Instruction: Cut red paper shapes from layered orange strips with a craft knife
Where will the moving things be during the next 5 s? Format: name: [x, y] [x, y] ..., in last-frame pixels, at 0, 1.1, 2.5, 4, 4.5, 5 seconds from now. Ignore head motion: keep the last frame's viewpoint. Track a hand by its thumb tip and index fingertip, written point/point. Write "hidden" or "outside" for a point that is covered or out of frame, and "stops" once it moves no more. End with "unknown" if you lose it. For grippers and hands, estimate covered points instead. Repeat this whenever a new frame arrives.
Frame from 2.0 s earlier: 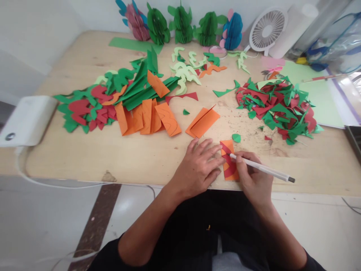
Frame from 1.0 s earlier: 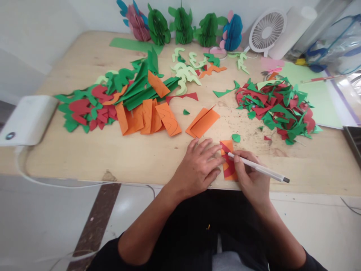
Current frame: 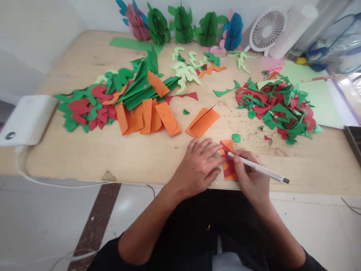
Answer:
white pen-shaped tool: [258, 167] [266, 167] [266, 175] [258, 182] stops
left hand: [219, 170]/[226, 161] [219, 169]/[225, 162] [219, 170]/[225, 162] [219, 169]/[224, 161] [222, 180]/[227, 172] [223, 181]/[230, 172]
right hand: [235, 157]/[230, 156] [240, 157]/[235, 155] [241, 163]/[237, 157] [239, 166]/[234, 160] stops

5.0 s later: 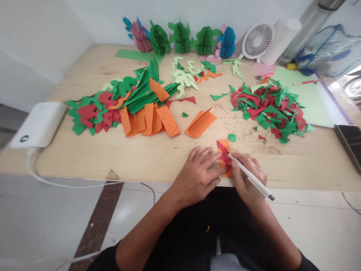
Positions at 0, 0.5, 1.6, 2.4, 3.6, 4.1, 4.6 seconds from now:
white pen-shaped tool: [252, 177] [255, 174] [258, 172] stops
right hand: [233, 162]/[229, 158] [234, 162]/[230, 159] [233, 164]/[230, 164] [233, 164]/[230, 164] [233, 163]/[230, 165] [233, 164]/[231, 169] [234, 164]/[231, 168]

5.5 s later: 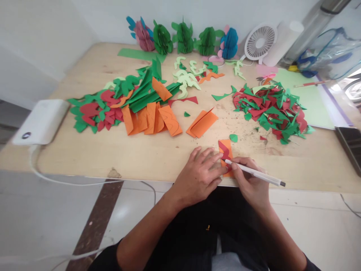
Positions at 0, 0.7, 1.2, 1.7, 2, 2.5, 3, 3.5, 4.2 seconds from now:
white pen-shaped tool: [255, 172] [254, 173] [254, 174] [255, 174] [257, 174] [253, 173] [256, 177] [257, 183] [258, 186]
right hand: [233, 164]/[230, 165] [232, 164]/[230, 165] [232, 164]/[230, 165] [233, 164]/[230, 165] [234, 164]/[232, 166] [232, 164]/[229, 165] [235, 166]/[231, 168] [236, 168]/[233, 171] [236, 170]/[235, 173]

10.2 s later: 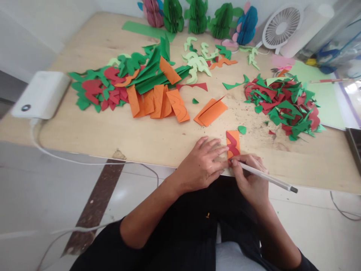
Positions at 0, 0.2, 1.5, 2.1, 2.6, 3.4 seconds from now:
white pen-shaped tool: [265, 175] [264, 176] [255, 179] [250, 179] stops
left hand: [223, 170]/[231, 165] [223, 170]/[231, 165] [226, 153]/[227, 148] [227, 151]/[227, 150] [228, 151]/[229, 150] [230, 141]/[233, 138]
right hand: [234, 160]/[232, 165] [234, 161]/[232, 165] [244, 157]/[240, 149] [242, 157]/[239, 152] stops

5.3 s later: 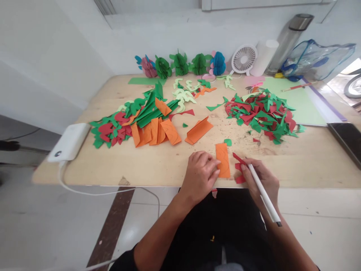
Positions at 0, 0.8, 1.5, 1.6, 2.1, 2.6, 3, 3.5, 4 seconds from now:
white pen-shaped tool: hidden [262, 192] [260, 191] [259, 190] [265, 187] [249, 178] [251, 176] [252, 174] [250, 173]

